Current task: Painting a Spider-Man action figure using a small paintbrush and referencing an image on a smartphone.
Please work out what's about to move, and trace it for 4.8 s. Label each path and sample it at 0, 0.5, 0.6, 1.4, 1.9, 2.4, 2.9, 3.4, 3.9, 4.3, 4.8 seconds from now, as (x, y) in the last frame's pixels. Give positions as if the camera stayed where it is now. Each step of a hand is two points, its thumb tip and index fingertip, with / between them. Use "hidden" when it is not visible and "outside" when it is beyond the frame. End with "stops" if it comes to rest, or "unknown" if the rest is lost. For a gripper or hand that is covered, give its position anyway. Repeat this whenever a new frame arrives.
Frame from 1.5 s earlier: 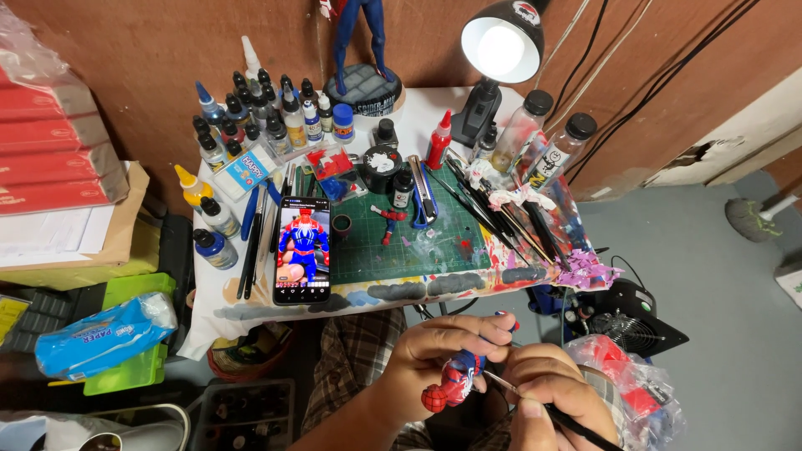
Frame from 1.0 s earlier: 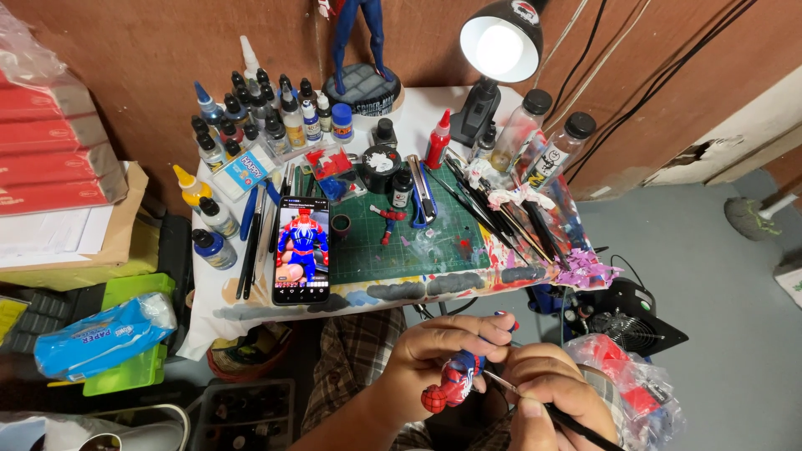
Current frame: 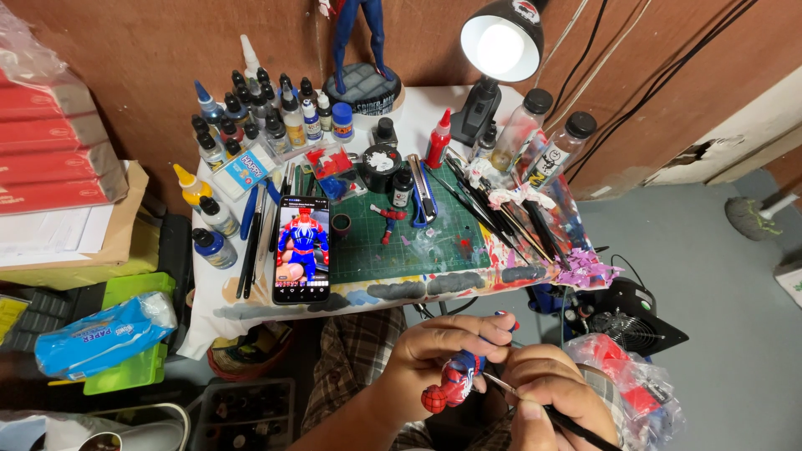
small Spider-Man action figure: (465, 365) (465, 364) (465, 365) (466, 364) (466, 364) (467, 364) (463, 346) (466, 354) (470, 330) (475, 328) (477, 338)
thin black-handled paintbrush: (563, 420) (562, 419) (563, 420) (565, 417) (565, 417) (568, 414) (586, 410) (588, 409) (612, 391) (614, 368) (612, 367)
left hand: (487, 391)/(494, 353) (487, 390)/(495, 355) (487, 390)/(496, 355) (489, 388)/(496, 353) (489, 388)/(497, 352) (491, 388)/(497, 351) (472, 371)/(481, 333) (485, 382)/(494, 348) (480, 347)/(499, 325) (480, 341)/(498, 322) (483, 352)/(499, 324)
right hand: (527, 393)/(522, 396) (527, 393)/(521, 398) (529, 394)/(522, 398) (529, 390)/(523, 391) (530, 388)/(522, 389) (532, 389)/(527, 390) (546, 389)/(542, 383) (550, 397)/(543, 383) (572, 371)/(558, 361) (561, 351)/(559, 337) (569, 355)/(559, 341)

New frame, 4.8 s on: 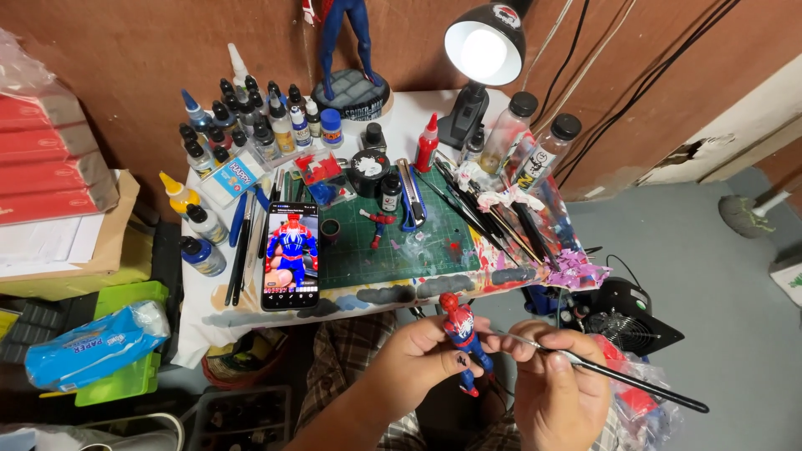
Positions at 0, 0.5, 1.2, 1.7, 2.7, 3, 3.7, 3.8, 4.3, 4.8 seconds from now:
small Spider-Man action figure: (466, 342) (463, 355) (466, 354) (464, 356) (466, 358) (466, 358) (464, 354) (464, 353) (466, 353) (470, 359)
thin black-handled paintbrush: (597, 368) (583, 413) (578, 417) (556, 419) (553, 423) (553, 423) (537, 397) (537, 396) (549, 405) (561, 421)
left hand: (472, 356)/(487, 328) (470, 371)/(491, 347) (472, 371)/(489, 345) (477, 379)/(489, 350) (480, 381)/(487, 348) (479, 383)/(487, 349) (476, 374)/(489, 349) (476, 376)/(489, 347) (477, 376)/(492, 347) (486, 382)/(496, 348)
right hand: (555, 358)/(545, 344) (549, 401)/(535, 385) (545, 401)/(533, 389) (527, 398)/(520, 393) (522, 396)/(515, 392) (523, 398)/(514, 391) (531, 389)/(522, 381) (531, 388)/(523, 381) (532, 387)/(526, 385) (534, 398)/(524, 394)

